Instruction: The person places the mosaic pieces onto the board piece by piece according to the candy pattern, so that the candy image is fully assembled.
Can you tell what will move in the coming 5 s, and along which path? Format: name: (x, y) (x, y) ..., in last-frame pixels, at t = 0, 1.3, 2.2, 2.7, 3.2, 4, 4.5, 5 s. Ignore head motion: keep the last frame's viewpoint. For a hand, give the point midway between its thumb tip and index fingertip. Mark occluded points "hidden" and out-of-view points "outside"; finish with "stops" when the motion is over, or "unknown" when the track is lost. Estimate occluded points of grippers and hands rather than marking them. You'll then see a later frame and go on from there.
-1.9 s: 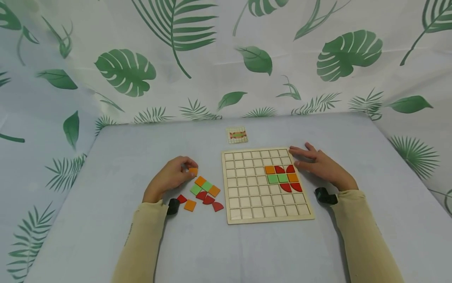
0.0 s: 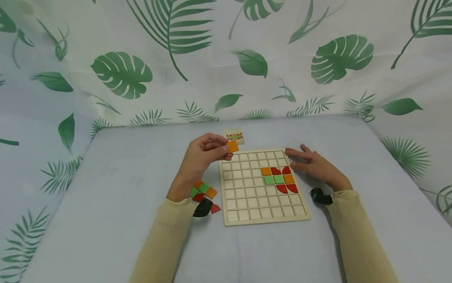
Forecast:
orange square tile: (233, 146) (269, 185) (274, 189) hidden hidden hidden (275, 188) (274, 186)
left hand: (235, 147) (273, 183) (278, 187) (284, 185) (292, 189) (290, 190) stops

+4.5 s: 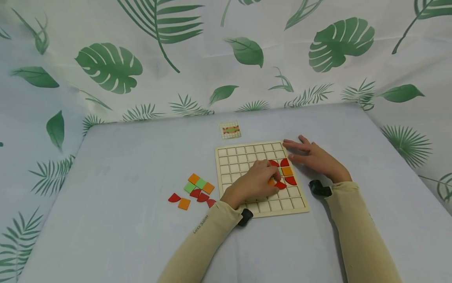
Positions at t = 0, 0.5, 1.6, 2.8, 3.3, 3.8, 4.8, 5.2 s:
orange square tile: (194, 178) (194, 178) (194, 178) (194, 178) (194, 178) (194, 178) (192, 179) (190, 170)
left hand: (286, 186) (286, 182) (285, 182) (280, 169) (238, 150) (205, 158) (200, 179) (200, 172)

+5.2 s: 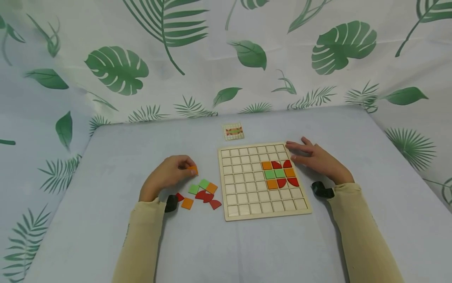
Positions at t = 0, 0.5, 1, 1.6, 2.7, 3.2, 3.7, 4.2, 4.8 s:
orange square tile: (194, 170) (203, 155) (233, 148) (248, 151) (259, 166) stops
left hand: (203, 172) (210, 155) (237, 150) (253, 149) (264, 163) (265, 163) (263, 161) (262, 150) (229, 156)

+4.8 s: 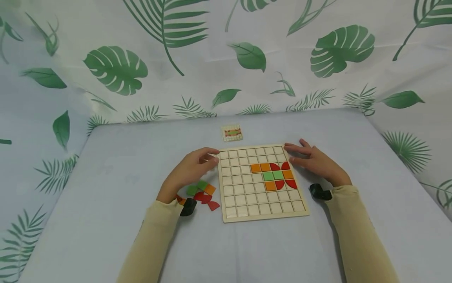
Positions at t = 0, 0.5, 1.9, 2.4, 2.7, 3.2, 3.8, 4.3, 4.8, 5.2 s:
green square tile: (192, 191) (192, 191) (186, 172) (193, 162) (201, 156) (214, 156) (235, 157) (248, 161) (254, 173) (257, 175)
left hand: (228, 157) (207, 178) (195, 172) (200, 158) (206, 153) (219, 154) (240, 154) (254, 160) (260, 170) (261, 171)

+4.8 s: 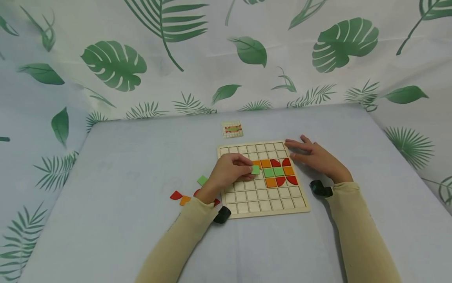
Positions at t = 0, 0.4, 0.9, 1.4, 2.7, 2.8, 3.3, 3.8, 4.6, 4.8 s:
left hand: (260, 167) (262, 168) (262, 169) (262, 169) (257, 157) (251, 153) (218, 136) (200, 170) (192, 198) (193, 197)

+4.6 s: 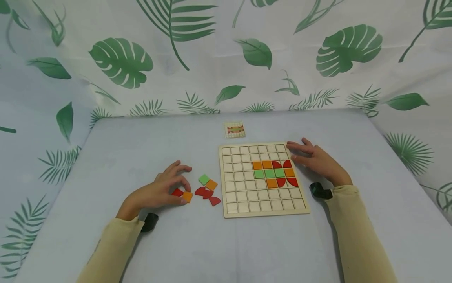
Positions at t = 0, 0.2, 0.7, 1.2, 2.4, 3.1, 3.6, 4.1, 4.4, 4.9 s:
orange square tile: (187, 197) (187, 195) (189, 192) (189, 187) (211, 159) (246, 158) (253, 172) (260, 182) stops
left hand: (194, 197) (195, 196) (198, 192) (199, 183) (217, 157) (250, 156) (258, 169) (265, 178) (266, 180) (269, 181)

